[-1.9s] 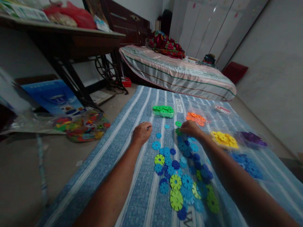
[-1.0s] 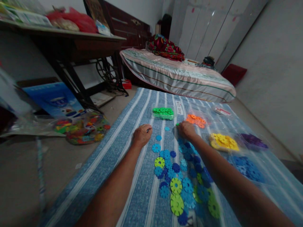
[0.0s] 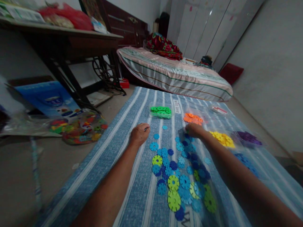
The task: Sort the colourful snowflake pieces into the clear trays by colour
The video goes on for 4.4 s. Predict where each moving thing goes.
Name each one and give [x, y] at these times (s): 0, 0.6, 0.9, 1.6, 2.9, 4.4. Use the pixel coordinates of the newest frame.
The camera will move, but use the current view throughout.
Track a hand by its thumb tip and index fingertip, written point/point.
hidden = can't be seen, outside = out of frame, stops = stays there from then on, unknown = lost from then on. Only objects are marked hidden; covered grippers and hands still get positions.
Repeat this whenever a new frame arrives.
pile of blue and lime snowflake pieces: [181, 175] [181, 175] [181, 175] [181, 175] [180, 174] [191, 176]
left hand: [148, 129]/[151, 129] [148, 129]/[151, 128] [148, 128]/[151, 128] [148, 129]/[150, 128] [173, 137]/[170, 129] [178, 162]/[173, 153]
right hand: [190, 133]/[187, 133] [178, 111]/[178, 109] [177, 140]/[179, 138] [190, 156]/[188, 151] [197, 146]/[194, 148] [199, 147]/[197, 149]

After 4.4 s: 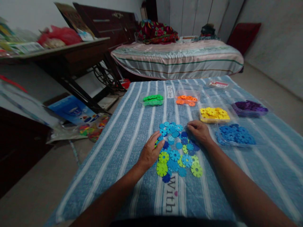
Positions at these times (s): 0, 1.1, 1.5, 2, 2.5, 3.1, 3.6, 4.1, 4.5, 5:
clear plastic tray: [208, 100] [208, 100] [208, 100] [208, 100] [208, 100] [214, 95] [209, 84] [171, 109] [179, 101] [179, 101]
pile of blue and lime snowflake pieces: [176, 151] [174, 153] [170, 145] stops
left hand: [163, 141]/[162, 135] [165, 139]/[165, 133] [170, 122]/[170, 119] [176, 106]/[177, 103] [202, 95]/[205, 96] [210, 98]/[211, 99] [195, 86]/[196, 88] [156, 116]/[157, 119] [164, 112]/[165, 115] [187, 117]/[190, 117]
right hand: [188, 126]/[187, 128] [186, 126]/[184, 128] [185, 125]/[183, 128] [184, 124]/[182, 127] [184, 123]/[182, 126] [183, 123]/[180, 126] [184, 123]/[182, 127] [185, 124]/[183, 128] [185, 123]/[183, 127] [183, 122]/[181, 123]

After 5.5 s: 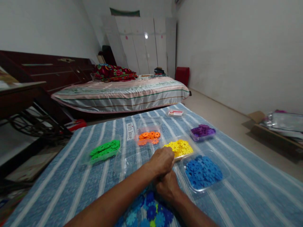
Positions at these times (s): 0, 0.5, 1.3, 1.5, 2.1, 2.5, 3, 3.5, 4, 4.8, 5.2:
clear tray of orange pieces: [149, 137] [149, 137] [149, 137] [149, 137] [149, 137] [149, 137] [149, 137] [149, 136] [157, 126] [165, 127] [165, 127]
clear tray of yellow pieces: [179, 149] [177, 136] [176, 134] stops
clear tray of blue pieces: [203, 172] [203, 172] [202, 171] [195, 163] [185, 149] stops
clear plastic tray: [149, 123] [149, 123] [149, 123] [149, 123] [149, 123] [149, 123] [149, 123] [149, 123] [151, 119] [153, 114] [139, 112]
left hand: [172, 160]/[170, 161] [172, 144]/[174, 144] [186, 158]/[182, 158] [180, 151]/[177, 152] [171, 142]/[169, 144] [170, 139]/[164, 139] [139, 130]/[141, 129] [142, 131]/[145, 131] [150, 121]/[150, 122] [153, 119]/[153, 119] [135, 120]/[138, 118]
right hand: [155, 176]/[150, 170] [155, 178]/[150, 181] [151, 172]/[149, 167] [154, 175]/[151, 172] [155, 178]/[150, 178] [155, 177]/[153, 182] [154, 178]/[153, 182] stops

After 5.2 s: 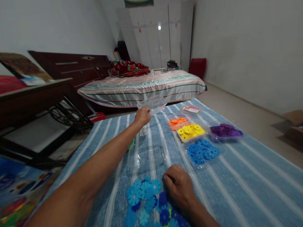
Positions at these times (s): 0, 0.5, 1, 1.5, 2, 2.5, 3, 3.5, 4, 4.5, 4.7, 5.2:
clear tray of green pieces: [131, 145] [131, 145] [131, 145] [118, 147] [133, 128] [151, 122] [163, 118] [173, 115] stops
clear plastic tray: [151, 106] [108, 152] [96, 201] [97, 196] [97, 196] [97, 196] [97, 196] [97, 196] [97, 196] [102, 194] [104, 192] [119, 181]
left hand: [148, 115]/[150, 112] [89, 185]/[97, 175] [87, 203]/[92, 192] [111, 155]/[112, 158] [127, 135]/[126, 138] unknown

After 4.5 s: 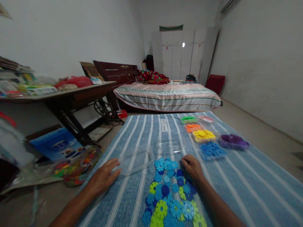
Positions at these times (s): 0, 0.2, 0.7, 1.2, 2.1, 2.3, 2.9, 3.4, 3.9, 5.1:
clear plastic tray: [169, 149] [169, 149] [169, 149] [169, 149] [169, 149] [169, 149] [169, 143] [211, 169] [223, 168] [223, 174]
clear plastic tray: [134, 162] [135, 161] [144, 158] [142, 155] [142, 154] [142, 155] [141, 154] [142, 154] [142, 154] [182, 148]
left hand: [120, 170]/[121, 167] [123, 168]/[123, 165] [131, 165]/[131, 161] [127, 160]/[125, 157] [125, 155]/[128, 159] [125, 155]/[128, 160] [126, 155]/[128, 158] [127, 155]/[128, 158] [128, 155]/[128, 160] [169, 140]/[167, 140]
right hand: [182, 160]/[181, 164] [183, 160]/[182, 164] [184, 161]/[183, 164] [184, 161]/[184, 165] [184, 161]/[183, 163] [181, 162]/[180, 161] [175, 151]/[173, 150] [233, 182]/[226, 181] [240, 185]/[232, 176] [210, 208]/[205, 210]

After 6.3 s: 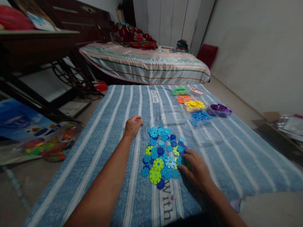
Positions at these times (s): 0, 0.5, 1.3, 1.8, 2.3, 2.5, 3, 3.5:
light blue snowflake piece: hidden [180, 146] [174, 112] stops
light blue snowflake piece: hidden hidden [170, 159] [171, 152] [179, 109] [179, 116] stops
right hand: [182, 165]/[182, 158] [180, 147]/[182, 150] [170, 164]/[169, 155] [173, 156]/[175, 157] [175, 129]/[174, 129] [168, 139]/[167, 137] [163, 137]/[165, 136] [167, 139]/[165, 140]

